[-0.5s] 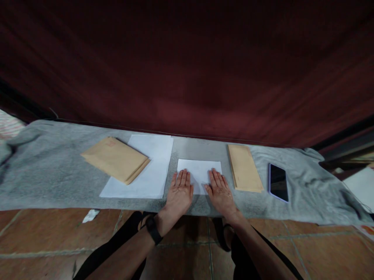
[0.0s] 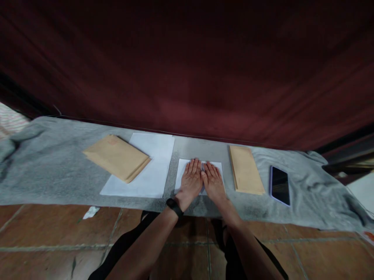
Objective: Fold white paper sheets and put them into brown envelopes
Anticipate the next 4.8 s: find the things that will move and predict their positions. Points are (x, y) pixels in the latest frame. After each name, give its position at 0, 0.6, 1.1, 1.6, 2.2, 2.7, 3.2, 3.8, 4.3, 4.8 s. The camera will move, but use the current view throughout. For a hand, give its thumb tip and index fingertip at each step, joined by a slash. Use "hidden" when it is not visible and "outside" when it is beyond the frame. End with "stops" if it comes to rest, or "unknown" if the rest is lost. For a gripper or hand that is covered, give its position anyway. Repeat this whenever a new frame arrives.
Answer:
left hand: (200, 175)/(200, 163) (199, 178)/(193, 164) (198, 180)/(199, 168) (197, 182)/(195, 169) (190, 187)/(189, 172) (201, 211)/(198, 188) (193, 200)/(186, 178) (197, 175)/(195, 164) (194, 175)/(186, 162) (202, 182)/(195, 166)
right hand: (203, 174)/(203, 165) (208, 176)/(210, 165) (204, 186)/(204, 173) (208, 189)/(210, 175) (214, 191)/(217, 176) (204, 209)/(211, 188) (215, 201)/(222, 184) (203, 174)/(206, 165) (211, 175)/(218, 165) (218, 175)/(223, 167)

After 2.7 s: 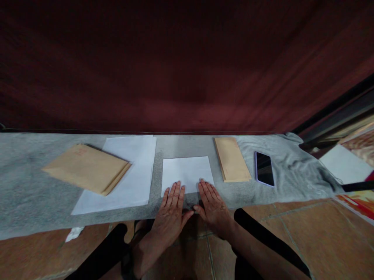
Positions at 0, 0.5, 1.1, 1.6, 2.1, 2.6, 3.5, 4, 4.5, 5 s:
folded white paper sheet: (187, 175) (187, 175) (187, 174) (187, 175) (187, 175) (187, 175) (194, 163) (188, 160) (186, 169) (188, 177)
left hand: (191, 209)/(185, 187) (181, 200)/(170, 180) (183, 174)/(180, 162) (181, 174)/(171, 162) (189, 180)/(180, 165) (194, 187)/(186, 170) (177, 169)/(182, 172) (176, 170)/(171, 169) (174, 180)/(170, 179) (172, 188)/(169, 184)
right hand: (194, 207)/(198, 184) (204, 197)/(209, 178) (190, 172)/(192, 161) (198, 171)/(204, 159) (205, 170)/(210, 161) (206, 172)/(206, 173) (205, 171)/(205, 168) (206, 168)/(206, 165) (208, 166)/(207, 162) (190, 181)/(190, 168)

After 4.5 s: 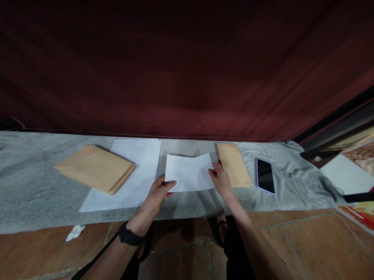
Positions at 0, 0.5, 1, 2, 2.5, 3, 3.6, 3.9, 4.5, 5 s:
folded white paper sheet: (189, 173) (191, 181) stops
left hand: (178, 183)/(174, 181) (175, 190)/(172, 186) (202, 187)/(196, 171) (192, 181)/(190, 168) (186, 177)/(181, 166) (183, 180)/(176, 168) (187, 196)/(186, 180) (180, 195)/(176, 180) (187, 182)/(184, 171) (174, 177)/(167, 166)
right hand: (210, 170)/(209, 167) (192, 184)/(192, 172) (195, 189)/(190, 174) (199, 178)/(198, 167) (197, 177)/(202, 166) (204, 179)/(210, 166) (193, 201)/(196, 183) (200, 199)/(206, 182) (195, 180)/(195, 169) (198, 176)/(205, 165)

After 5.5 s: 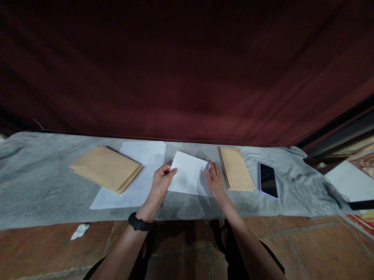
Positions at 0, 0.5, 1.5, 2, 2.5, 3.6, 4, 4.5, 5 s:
folded white paper sheet: (190, 173) (194, 175) (196, 185) stops
left hand: (177, 169)/(175, 173) (196, 196)/(200, 197) (182, 207)/(197, 196) (181, 207)/(196, 195) (180, 203)/(194, 191) (196, 187)/(194, 175) (195, 182)/(189, 169) (192, 197)/(193, 181) (186, 199)/(184, 184)
right hand: (207, 172)/(210, 164) (215, 169)/(213, 163) (200, 178)/(197, 169) (211, 173)/(212, 169) (210, 174)/(208, 168) (197, 186)/(194, 174) (199, 185)/(199, 172) (197, 196)/(197, 182) (204, 200)/(205, 184)

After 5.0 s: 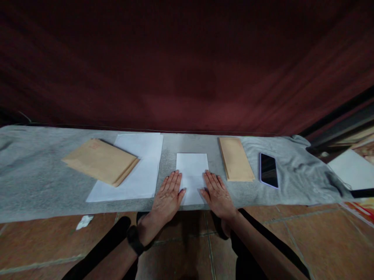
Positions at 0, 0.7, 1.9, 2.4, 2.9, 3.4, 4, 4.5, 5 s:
left hand: (184, 191)/(182, 176) (188, 171)/(188, 158) (174, 192)/(187, 188) (179, 182)/(180, 182) (180, 187)/(179, 191) (183, 174)/(182, 178) (180, 168)/(178, 170) (179, 168)/(177, 168) (180, 168)/(177, 168)
right hand: (202, 191)/(204, 175) (195, 170)/(197, 159) (216, 196)/(205, 183) (210, 182)/(207, 186) (208, 186)/(205, 189) (207, 178)/(207, 183) (208, 171)/(209, 173) (207, 169)/(210, 172) (207, 169)/(211, 169)

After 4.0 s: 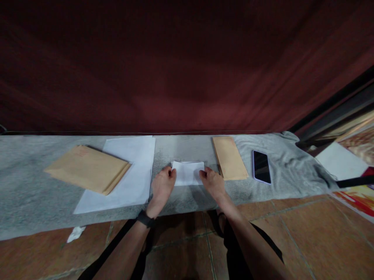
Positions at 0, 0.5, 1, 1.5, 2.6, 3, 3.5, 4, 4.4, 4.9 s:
left hand: (173, 171)/(172, 173) (173, 171)/(171, 171) (173, 170)/(170, 170) (173, 172)/(171, 170) (184, 179)/(179, 166) (180, 179)/(176, 166) (184, 178)/(185, 165) (180, 178)/(176, 165) (182, 182)/(180, 167) (186, 190)/(183, 174)
right hand: (202, 172)/(204, 174) (201, 170)/(205, 172) (201, 170)/(206, 169) (189, 175)/(190, 165) (196, 181)/(198, 167) (200, 178)/(202, 164) (187, 176)/(188, 165) (197, 177)/(200, 164) (195, 180)/(197, 165) (191, 192)/(195, 174)

